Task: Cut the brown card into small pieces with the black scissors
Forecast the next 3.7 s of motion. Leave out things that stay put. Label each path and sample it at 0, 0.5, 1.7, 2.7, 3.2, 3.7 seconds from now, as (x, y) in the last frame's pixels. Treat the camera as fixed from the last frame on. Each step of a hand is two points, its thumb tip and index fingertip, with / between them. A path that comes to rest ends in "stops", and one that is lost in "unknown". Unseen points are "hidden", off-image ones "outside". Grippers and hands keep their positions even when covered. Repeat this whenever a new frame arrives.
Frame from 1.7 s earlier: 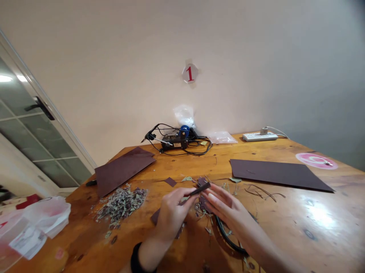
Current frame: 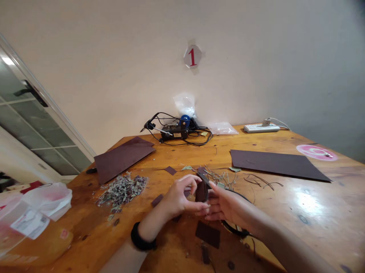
small green block with brown card backing: (201, 192) (155, 160) (165, 162) (198, 175) (215, 183) (210, 185)
small rectangular brown card piece: (208, 234) (208, 234) (213, 235) (210, 200) (195, 205) (191, 207)
left hand: (208, 207)/(191, 195) (150, 150)/(159, 154) (161, 156)/(170, 158) (215, 217)/(208, 206) (198, 220)/(190, 211) (202, 193)/(197, 190)
right hand: (208, 182)/(200, 199) (207, 240)/(200, 221) (210, 243)/(203, 229) (207, 192)/(207, 191) (213, 179)/(219, 184) (215, 179)/(220, 181)

